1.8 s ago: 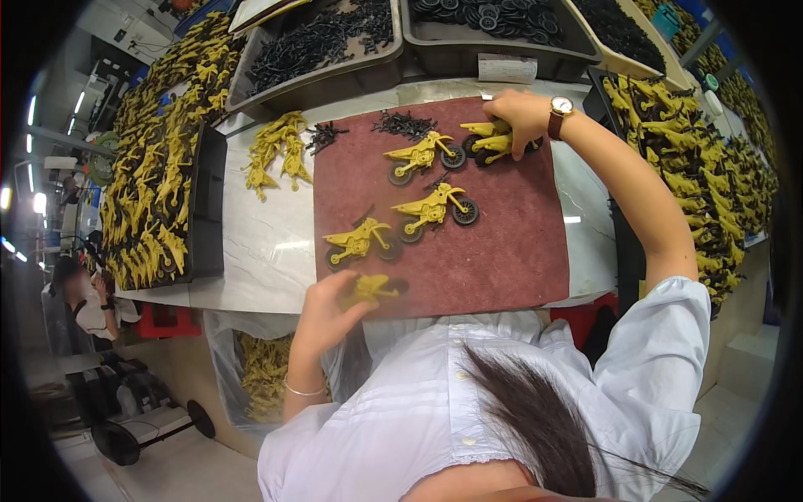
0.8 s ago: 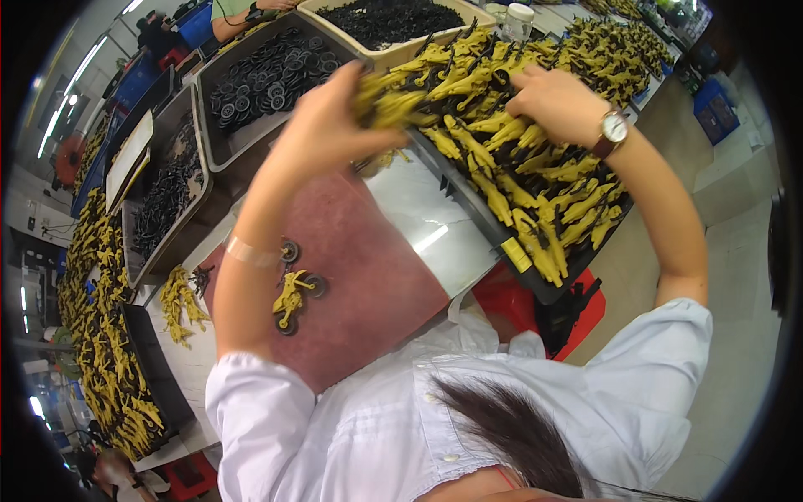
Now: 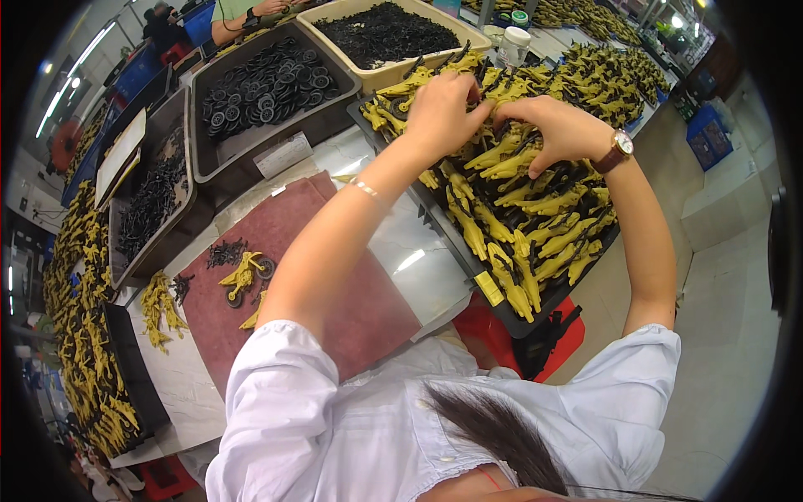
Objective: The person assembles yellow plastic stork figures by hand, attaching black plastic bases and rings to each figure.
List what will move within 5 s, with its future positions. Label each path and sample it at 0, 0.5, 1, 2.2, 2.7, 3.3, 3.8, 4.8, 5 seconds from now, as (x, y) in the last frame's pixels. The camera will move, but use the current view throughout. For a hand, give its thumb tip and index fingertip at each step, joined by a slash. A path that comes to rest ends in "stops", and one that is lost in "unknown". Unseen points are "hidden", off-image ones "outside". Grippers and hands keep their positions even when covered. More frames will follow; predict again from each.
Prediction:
yellow toy motorcycle: (477, 110) (469, 130) (476, 142) hidden hidden hidden hidden hidden hidden
yellow toy motorcycle: (247, 275) (247, 275) (247, 275) (247, 275) (248, 285) (273, 321) (422, 206) (514, 178) hidden
yellow toy motorcycle: (255, 314) (255, 314) (255, 314) (255, 314) (268, 321) (285, 325) (444, 240) (538, 206) hidden
left hand: (489, 115)/(469, 95) (446, 144)/(440, 124) (465, 146)/(464, 132) (240, 282)/(230, 271) (259, 298)/(252, 283) (287, 340)/(273, 309) (425, 259)/(410, 195) (498, 215)/(521, 190) (406, 251)/(413, 208)
right hand: (537, 171)/(504, 127) (550, 165)/(525, 115) (534, 163)/(521, 118) (311, 289)/(295, 264) (292, 315)/(276, 274) (308, 304)/(277, 279) (476, 214)/(424, 158) (569, 191)/(571, 147) (567, 236)/(571, 203)

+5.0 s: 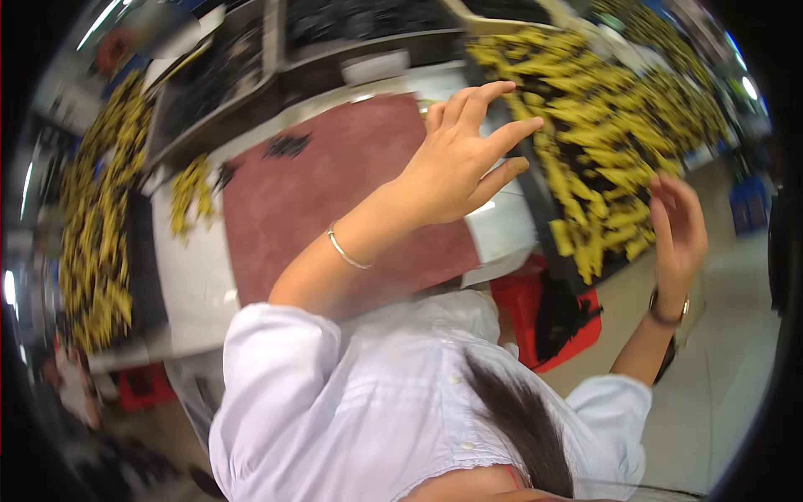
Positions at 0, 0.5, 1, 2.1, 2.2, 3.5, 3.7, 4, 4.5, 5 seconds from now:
bunch of yellow plastic frames: hidden hidden hidden hidden hidden (182, 369) (242, 256) (306, 222) stops
left hand: (511, 169)/(530, 130) (222, 396)/(210, 400) (321, 411)/(293, 404) (298, 335)/(288, 311) (298, 340)/(288, 317) (183, 378)/(155, 345) (235, 272)/(217, 221) (307, 244)/(273, 181) (243, 376)/(237, 376) (283, 351)/(257, 358)
right hand: (645, 205)/(653, 178) (393, 230)/(383, 212) (379, 248)/(369, 228) (388, 244)/(388, 227) (390, 244)/(390, 227) (396, 239)/(391, 224) (398, 237)/(393, 222) (396, 242)/(391, 227) (407, 226)/(403, 212) (408, 224)/(405, 211)

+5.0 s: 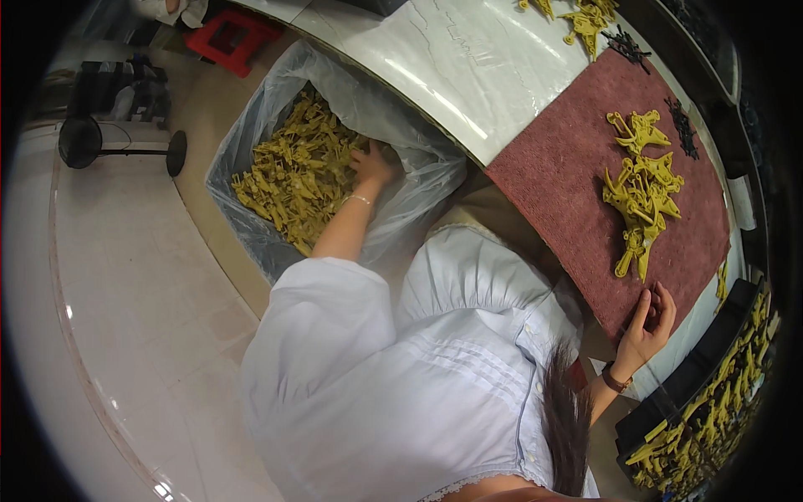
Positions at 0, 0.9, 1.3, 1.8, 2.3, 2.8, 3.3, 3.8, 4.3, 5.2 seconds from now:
bunch of yellow plastic frames: hidden hidden hidden (265, 169) (247, 161) (710, 288) (683, 273) stops
bunch of yellow plastic frames: hidden hidden hidden hidden hidden hidden hidden hidden (267, 163) (246, 167)
left hand: (400, 163)/(371, 136) (319, 157)/(311, 150) (275, 178)/(239, 174) (279, 178)/(250, 176) (268, 164)/(241, 155) (673, 292)/(713, 288) (384, 101)/(374, 87) (290, 147)/(253, 148) (298, 172)/(273, 156) (249, 180)/(232, 170)
right hand: (648, 295)/(657, 287) (655, 299)/(661, 288) (658, 297)/(664, 289) (654, 300)/(662, 294) (651, 299)/(656, 291) (675, 335)/(682, 311) (679, 324)/(688, 319) (682, 314)/(692, 310) (680, 311)/(690, 308) (660, 316)/(679, 313)

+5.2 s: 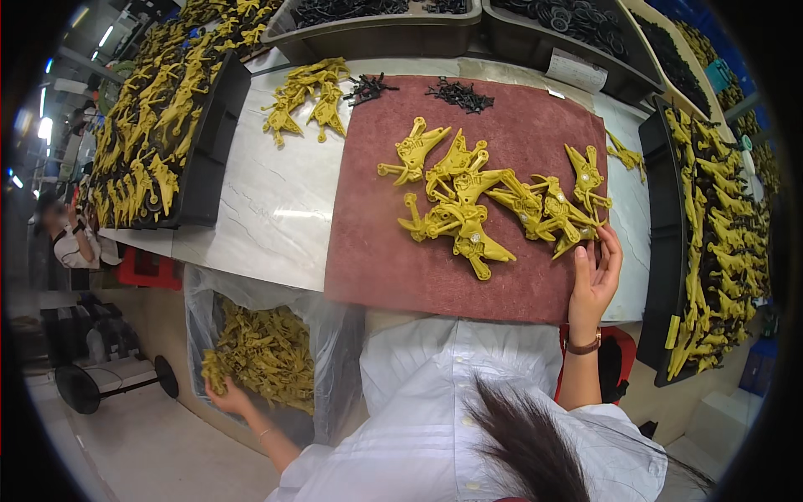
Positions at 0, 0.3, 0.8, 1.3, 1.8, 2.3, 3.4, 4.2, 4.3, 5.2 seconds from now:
bunch of yellow plastic frames: (216, 371) (189, 289) (393, 184) (402, 186) (410, 162) stops
yellow plastic frame: hidden hidden hidden hidden (510, 250) (516, 223) (550, 118) (557, 113) stops
yellow plastic frame: hidden hidden hidden hidden hidden hidden (561, 169) (574, 177) (573, 172) (558, 142)
left hand: (225, 380)/(208, 378) (211, 313)/(175, 316) (405, 259)/(394, 222) (411, 223)/(389, 187) (464, 244)/(481, 209) (501, 254)/(475, 183) (541, 129)/(553, 108) (581, 168)/(573, 159) (576, 186)/(574, 173) (557, 156)/(555, 145)
right hand: (580, 252)/(598, 229) (582, 252)/(601, 230) (581, 251)/(596, 231) (548, 269)/(569, 235) (549, 272)/(560, 257) (547, 270)/(547, 257) (624, 232)/(623, 222) (590, 194)/(591, 190) (586, 198)/(585, 195) (639, 200)/(639, 189)

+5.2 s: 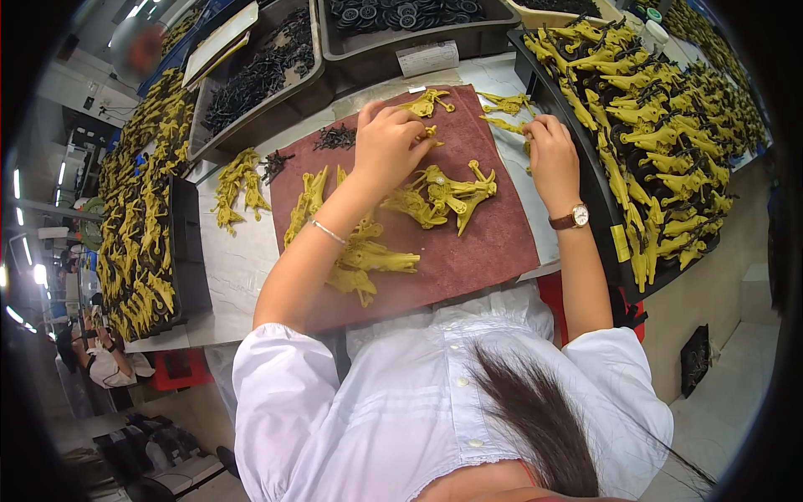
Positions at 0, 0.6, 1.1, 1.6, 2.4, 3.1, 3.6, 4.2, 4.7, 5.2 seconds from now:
yellow plastic frame: hidden (468, 196) (501, 216) (494, 235) (410, 190) (465, 188) (450, 185) stops
yellow plastic frame: hidden hidden hidden hidden (438, 216) (526, 201) (517, 232) (467, 278) (475, 239) (475, 245)
yellow plastic frame: hidden hidden hidden hidden hidden hidden hidden (403, 230) (403, 230) (380, 196)
left hand: (428, 146)/(421, 138) (420, 169)/(417, 139) (490, 201)/(482, 188) (488, 240)/(484, 230) (401, 205)/(395, 199) (470, 195)/(474, 181) (520, 266)/(525, 247) (477, 285)/(470, 274) (492, 262)/(497, 246) (436, 207)/(425, 199)
right hand: (532, 137)/(528, 128) (478, 173)/(486, 172) (517, 212)/(508, 208) (510, 230)/(524, 211) (437, 170)/(436, 160) (543, 225)/(545, 214) (533, 249)/(548, 230) (544, 161)/(548, 151) (506, 178)/(505, 163) (490, 256)/(481, 225)

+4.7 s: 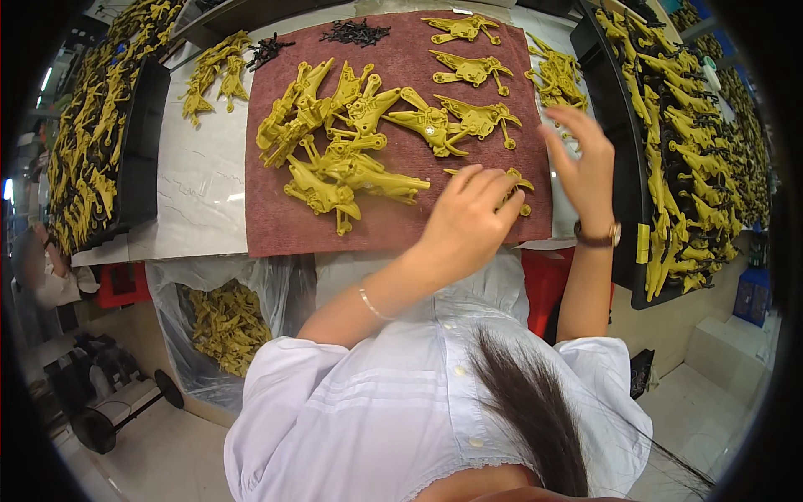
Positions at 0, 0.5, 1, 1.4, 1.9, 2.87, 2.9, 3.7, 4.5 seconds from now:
yellow plastic frame: (502, 184) (497, 192) (490, 193) (484, 193) (484, 193) (484, 193) (484, 193) (484, 193) hidden
yellow plastic frame: (427, 124) (399, 102) (473, 172) (316, 200) (275, 213) (268, 215) stops
yellow plastic frame: hidden hidden hidden (396, 181) (396, 181) (460, 126) (460, 125) (413, 182) (437, 204)
left hand: (506, 218)/(518, 201) (457, 137)/(447, 124) (479, 201)/(475, 193) (332, 203)/(313, 202) (284, 234)/(286, 222) (187, 258)/(190, 248) (174, 269)/(179, 261) (396, 198)/(379, 137) (398, 222)/(408, 215)
right hand: (545, 133)/(548, 116) (503, 211)/(505, 173) (498, 191)/(491, 176) (587, 98)/(580, 87) (433, 162)/(445, 133) (482, 148)/(481, 132) (484, 148)/(483, 132) (428, 201)/(399, 198) (447, 209)/(435, 190)

